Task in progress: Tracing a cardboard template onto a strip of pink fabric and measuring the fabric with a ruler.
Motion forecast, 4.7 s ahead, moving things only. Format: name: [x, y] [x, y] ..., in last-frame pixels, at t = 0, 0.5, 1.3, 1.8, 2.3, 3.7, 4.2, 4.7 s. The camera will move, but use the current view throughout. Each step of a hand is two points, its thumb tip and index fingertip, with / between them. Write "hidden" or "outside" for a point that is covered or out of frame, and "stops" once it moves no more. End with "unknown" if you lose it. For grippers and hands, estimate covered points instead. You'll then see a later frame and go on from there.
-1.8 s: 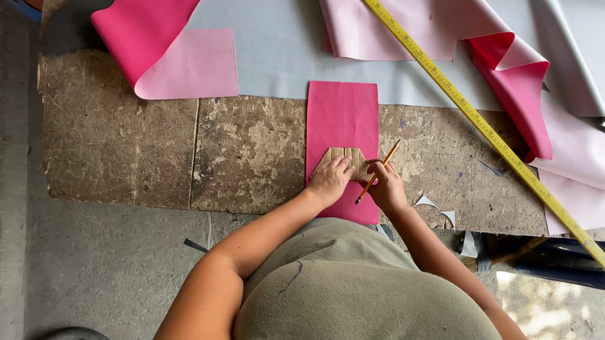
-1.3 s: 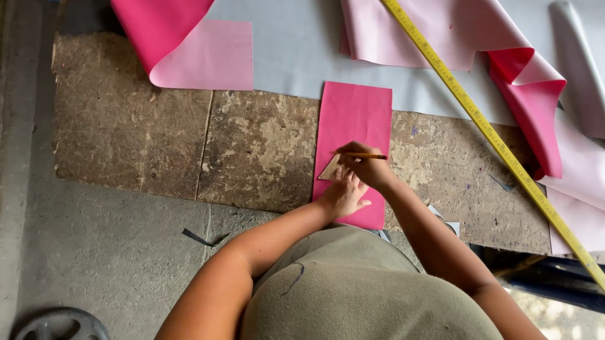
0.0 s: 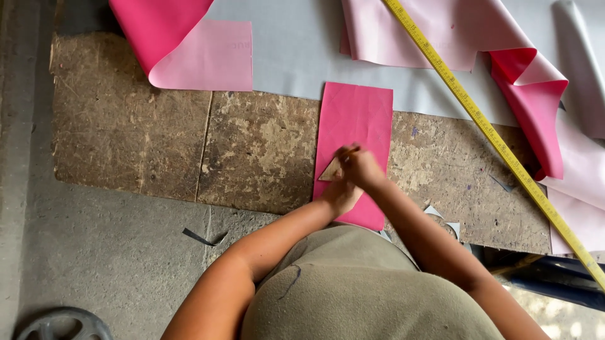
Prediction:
pink fabric strip: [354, 137] [354, 137] [354, 137] [356, 139] [362, 142] [366, 114] [372, 123] [368, 143]
cardboard template: [334, 170] [353, 162] [353, 163] [351, 164] [388, 195] [379, 144] [379, 144] [374, 185]
yellow pencil: [349, 151] [398, 153] [402, 182] [374, 170] [414, 203] [408, 170] [410, 160] [397, 169]
left hand: [357, 186]/[364, 182] [351, 187]/[369, 176] [354, 185]/[369, 176] [350, 96]/[355, 77] [375, 77]/[372, 68] [327, 170]/[319, 149] [331, 223]/[345, 212] [347, 232]/[352, 229]
right hand: [340, 159]/[342, 161] [379, 153]/[379, 152] [388, 179]/[389, 184] [356, 184]/[366, 161] [387, 217]/[406, 200] [389, 172]/[400, 165] [391, 176]/[401, 155] [384, 192]/[386, 168]

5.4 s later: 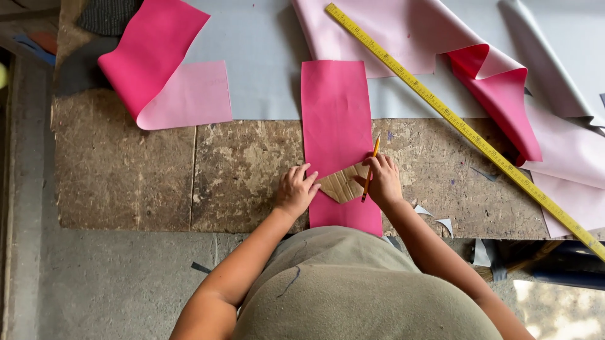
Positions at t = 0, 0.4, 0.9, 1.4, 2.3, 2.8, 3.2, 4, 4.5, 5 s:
cardboard template: [344, 183] [342, 175] [340, 170] [339, 170] [345, 171] [345, 174] [346, 172] stops
yellow pencil: [371, 168] [375, 174] [372, 169] [372, 170] [389, 185] [342, 199] [336, 193] [331, 184] [350, 193] [354, 189]
left hand: [318, 185]/[316, 174] [320, 179]/[315, 166] [318, 174]/[314, 161] [318, 172]/[314, 160] [335, 169]/[344, 169] [351, 170]/[349, 164] [359, 166]/[346, 161] [355, 164]/[343, 158] [354, 164]/[348, 163] [352, 165]/[351, 165]
right hand: [355, 178]/[364, 163] [360, 191]/[366, 171] [356, 186]/[363, 167] [356, 185]/[363, 167] [375, 175]/[365, 165] [335, 199]/[332, 198] [325, 187]/[324, 189] [314, 171]/[314, 173] [341, 191]/[340, 192] [343, 188]/[342, 190]

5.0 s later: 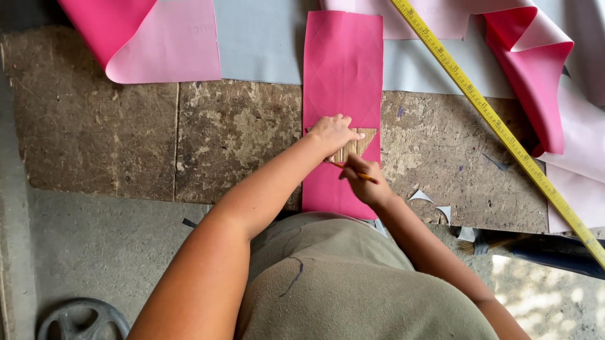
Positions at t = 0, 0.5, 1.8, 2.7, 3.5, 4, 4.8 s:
cardboard template: [352, 145] [350, 148] [350, 150] [335, 184] [336, 155] [339, 152] [341, 152]
yellow pencil: [355, 173] [382, 172] [394, 162] [410, 186] [385, 177] stops
left hand: [356, 143]/[355, 142] [360, 142]/[361, 142] [357, 143]/[358, 147] [352, 168]/[344, 162] [302, 177]/[304, 161] [307, 166]/[312, 157] [308, 165]/[313, 161]
right hand: [344, 170]/[343, 173] [372, 170]/[367, 171] [376, 151]/[368, 156] [402, 168]/[392, 169] [366, 177]/[370, 172] [370, 168]/[372, 167] [369, 170]/[370, 165]

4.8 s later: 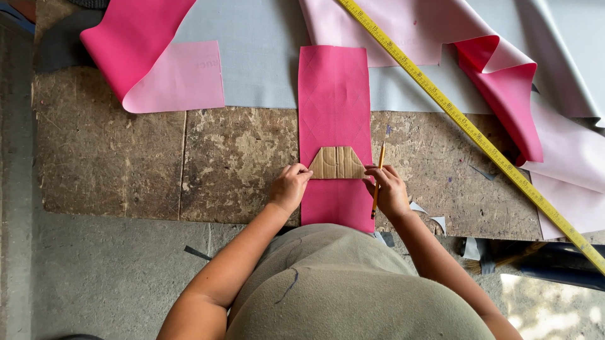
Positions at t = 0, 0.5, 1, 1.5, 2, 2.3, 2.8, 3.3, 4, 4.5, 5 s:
cardboard template: [337, 163] [341, 161] [329, 163] [315, 172] [317, 173] [341, 163] [336, 163] [337, 165] [340, 163] [342, 167] [344, 197]
yellow pencil: [378, 180] [374, 177] [359, 154] [318, 155] [325, 160] [313, 174] [384, 149] [380, 151] [392, 187] [371, 201] [361, 193]
left hand: [307, 179]/[312, 174] [338, 172]/[342, 166] [347, 187]/[346, 167] [356, 196]/[353, 176] [359, 197]/[358, 177] [360, 196]/[359, 177] [355, 190]/[356, 170] [349, 187]/[358, 170] [347, 176]/[353, 170] [339, 197]/[336, 194] [336, 86]/[325, 84]
right hand: [364, 178]/[365, 173] [363, 178]/[363, 174] [340, 147]/[340, 137] [306, 164]/[307, 163] [315, 165]/[318, 162] [308, 181]/[306, 178] [361, 152]/[362, 148] [360, 156]/[369, 162] [377, 184]/[382, 185] [356, 195]/[363, 187] [348, 210]/[354, 191]

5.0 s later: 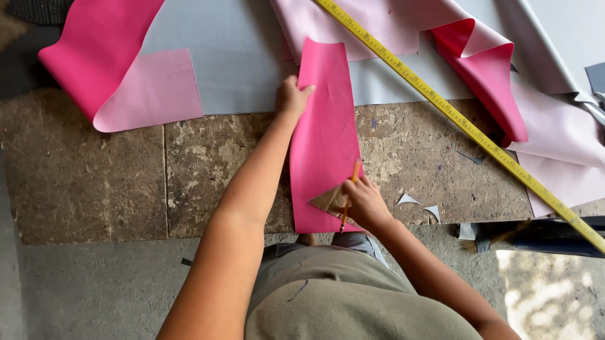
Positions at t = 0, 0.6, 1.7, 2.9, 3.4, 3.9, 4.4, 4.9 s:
pink fabric strip: [325, 138] [313, 121] [308, 105] stops
cardboard template: [333, 201] [337, 176] [316, 147] [321, 145] [320, 146] [325, 146] [330, 139] [319, 138]
yellow pencil: [350, 195] [365, 198] [345, 148] [345, 146] [345, 146] [385, 146] [309, 161] [314, 165]
left hand: [314, 88]/[303, 86] [276, 123]/[274, 117] [308, 165]/[306, 151] [305, 156]/[316, 142] [306, 158]/[314, 146] [311, 146]/[318, 139] [331, 140]/[321, 131] [333, 130]/[317, 130]
right hand: [338, 213]/[342, 194] [350, 204]/[362, 197] [331, 161]/[337, 145] [329, 159]/[338, 144] [329, 159]/[337, 144] [370, 137]/[361, 137] [292, 153]/[289, 150] [303, 163]/[298, 161]

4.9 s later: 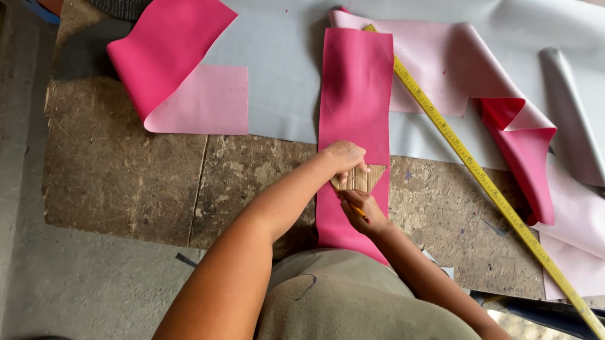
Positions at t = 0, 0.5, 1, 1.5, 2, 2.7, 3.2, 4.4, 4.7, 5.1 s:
cardboard template: [360, 178] [360, 181] [363, 182] [362, 182] [362, 181] [360, 182] [360, 182] [355, 212] [343, 210] [345, 192]
yellow pencil: [352, 204] [355, 212] [368, 220] [388, 212] [415, 197] [400, 194] [403, 188] [387, 231] [377, 219] [382, 211]
left hand: [376, 173]/[359, 170] [372, 179]/[356, 172] [370, 178]/[358, 175] [364, 174]/[365, 176] [360, 174]/[371, 177] [367, 176]/[368, 178] [364, 176]/[367, 178] [360, 220]/[347, 218] [328, 205]/[332, 185] [326, 205]/[332, 194]
right hand: [341, 200]/[336, 197] [341, 204]/[338, 201] [356, 212]/[349, 207] [374, 206]/[368, 204] [396, 193]/[390, 191] [384, 188]/[378, 193] [388, 178]/[382, 185] [368, 232]/[377, 220] [363, 219]/[366, 211] [366, 209]/[373, 206]

